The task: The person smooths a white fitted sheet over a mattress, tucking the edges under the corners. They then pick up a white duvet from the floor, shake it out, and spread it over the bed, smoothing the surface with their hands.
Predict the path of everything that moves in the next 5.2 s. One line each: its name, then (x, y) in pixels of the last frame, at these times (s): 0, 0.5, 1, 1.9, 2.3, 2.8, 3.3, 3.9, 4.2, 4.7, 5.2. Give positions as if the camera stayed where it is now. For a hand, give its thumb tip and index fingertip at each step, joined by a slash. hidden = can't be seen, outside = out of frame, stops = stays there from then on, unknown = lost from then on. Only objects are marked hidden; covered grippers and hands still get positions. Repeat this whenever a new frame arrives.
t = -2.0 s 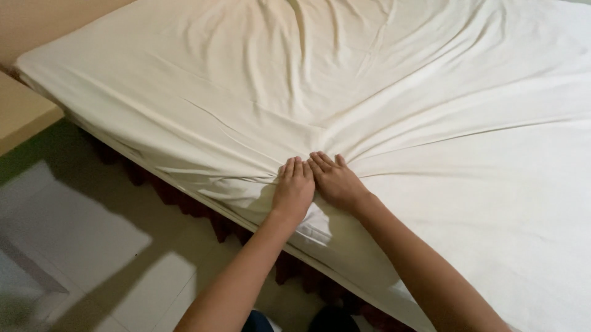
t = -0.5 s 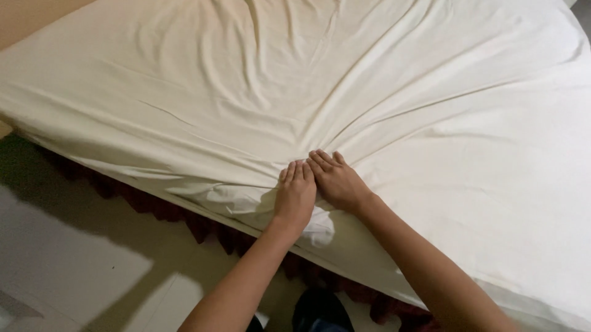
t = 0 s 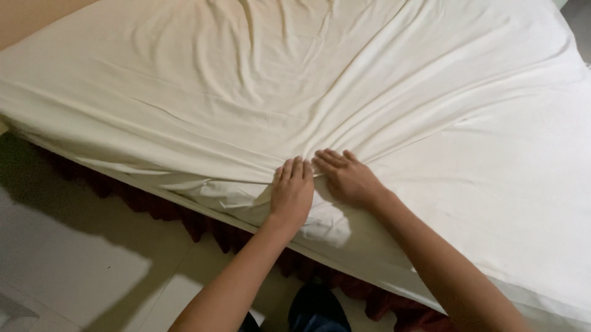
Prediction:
white fitted sheet: (309, 78) (309, 75) (297, 77) (278, 71) (282, 63) (317, 75) (364, 75) (363, 85) (352, 75) (313, 50) (308, 65)
left hand: (306, 185)/(304, 160) (321, 183)/(322, 158) (284, 179)/(286, 160) (304, 188)/(304, 163) (321, 187)/(318, 161) (339, 177)/(333, 155) (354, 201)/(347, 180) (385, 240)/(373, 213) (367, 231)/(356, 206) (300, 204)/(288, 179) (277, 192)/(272, 180)
right hand: (321, 180)/(313, 158) (331, 176)/(324, 157) (326, 184)/(324, 167) (322, 179)/(320, 159) (324, 183)/(321, 158) (344, 180)/(340, 156) (368, 204)/(362, 180) (390, 244)/(378, 211) (374, 233)/(366, 206) (316, 205)/(307, 182) (297, 188)/(291, 174)

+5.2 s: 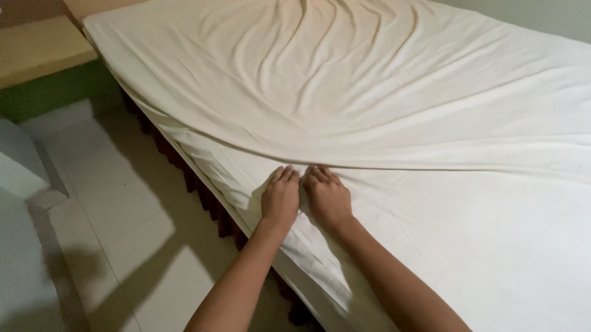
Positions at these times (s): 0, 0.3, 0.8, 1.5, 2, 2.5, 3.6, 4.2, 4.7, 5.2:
white fitted sheet: (356, 88) (362, 95) (362, 91) (356, 90) (358, 95) (352, 100) (338, 103) (330, 95) (318, 89) (317, 108)
left hand: (293, 183)/(294, 173) (293, 182)/(292, 173) (281, 195)/(280, 185) (242, 209)/(250, 195) (295, 223)/(303, 195) (295, 215)/(298, 205) (319, 231)/(323, 207) (319, 225)/(323, 214) (320, 236)/(323, 208) (322, 239)/(325, 208)
right hand: (307, 185)/(308, 171) (315, 189)/(316, 177) (307, 198)/(304, 190) (304, 212)/(293, 202) (319, 216)/(316, 193) (326, 217)/(317, 204) (331, 226)/(331, 204) (352, 223)/(349, 209) (344, 228)/(344, 209) (342, 232)/(349, 205)

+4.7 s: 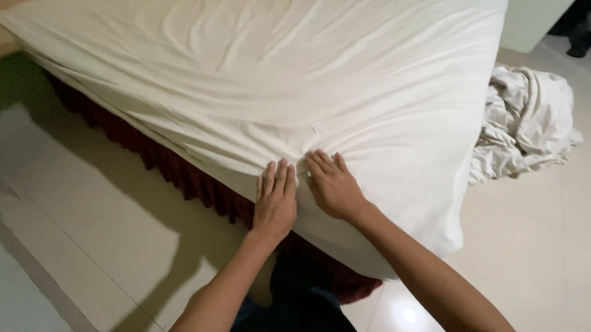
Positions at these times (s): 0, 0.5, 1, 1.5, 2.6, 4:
white fitted sheet: (263, 51) (267, 72) (279, 55) (328, 61) stops
left hand: (292, 192)/(290, 166) (294, 196)/(293, 167) (302, 196)/(301, 167) (357, 194)/(351, 154) outside outside
right hand: (311, 179)/(309, 163) (310, 184)/(314, 160) (317, 178)/(319, 157) (373, 171)/(373, 146) (541, 21)/outside outside

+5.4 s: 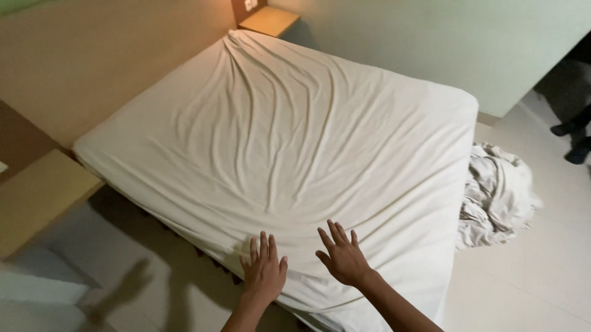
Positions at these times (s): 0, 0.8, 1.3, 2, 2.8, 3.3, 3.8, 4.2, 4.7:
left hand: (285, 257)/(270, 237) (322, 314)/(304, 283) (394, 310)/(378, 275) (453, 279)/(442, 249) (475, 208)/(458, 189) (497, 175)/(478, 162) (504, 153)/(484, 143) (496, 135)/(476, 130) (486, 119)/(466, 118)
right hand: (318, 254)/(322, 228) (356, 306)/(362, 275) (431, 318)/(440, 290) (486, 291)/(501, 272) (501, 206)/(506, 191) (520, 173)/(522, 161) (524, 151)/(523, 141) (512, 132)/(507, 124) (497, 110)/(485, 104)

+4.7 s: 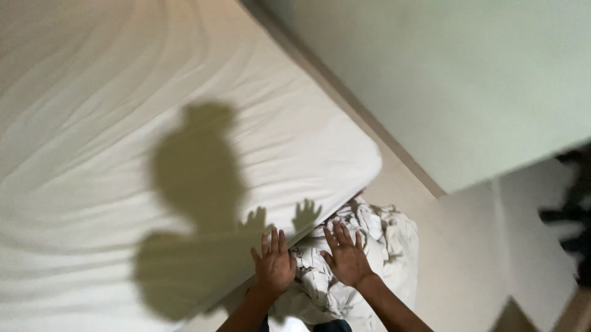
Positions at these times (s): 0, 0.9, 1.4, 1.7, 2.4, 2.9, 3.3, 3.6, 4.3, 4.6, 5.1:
white fitted sheet: (129, 124) (129, 124) (129, 124) (129, 124) (96, 178) (96, 185) (88, 169) (102, 166) (102, 167) (93, 162) (100, 161)
left hand: (294, 255)/(279, 232) (257, 234)/(234, 220) (213, 206)/(199, 190) (174, 196)/(166, 174) (160, 185)/(156, 171) (160, 194)/(158, 180) (193, 184)/(180, 161) (189, 173)/(185, 158) (189, 176)/(183, 161) (200, 173)/(194, 155) (194, 168)/(189, 158)
right hand: (322, 253)/(327, 229) (278, 221)/(270, 194) (226, 196)/(223, 172) (191, 186)/(187, 160) (172, 181)/(167, 167) (176, 190)/(170, 176) (206, 176)/(194, 155) (198, 171)/(194, 154) (200, 176)/(194, 158) (209, 170)/(200, 149) (210, 164)/(198, 151)

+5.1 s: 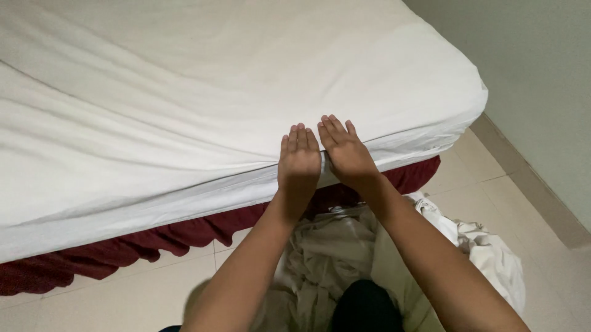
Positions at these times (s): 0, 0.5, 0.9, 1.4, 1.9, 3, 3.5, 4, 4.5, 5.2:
white fitted sheet: (185, 55) (181, 62) (181, 58) (184, 50) (158, 50) (148, 45) (159, 44) (144, 36) (133, 41) (114, 31)
left hand: (311, 148)/(307, 130) (313, 158)/(310, 136) (342, 149)/(335, 128) (346, 151)/(340, 131) (282, 148)/(278, 121) (242, 156)/(237, 128) (208, 157)/(202, 132) (205, 164)/(202, 143) (154, 163)/(144, 141) (121, 163)/(115, 137)
right hand: (333, 149)/(320, 124) (341, 162)/(325, 135) (356, 146)/(347, 123) (360, 151)/(349, 127) (295, 146)/(286, 120) (260, 152)/(254, 126) (240, 153)/(227, 125) (241, 155)/(226, 134) (188, 170)/(175, 143) (180, 160)/(169, 143)

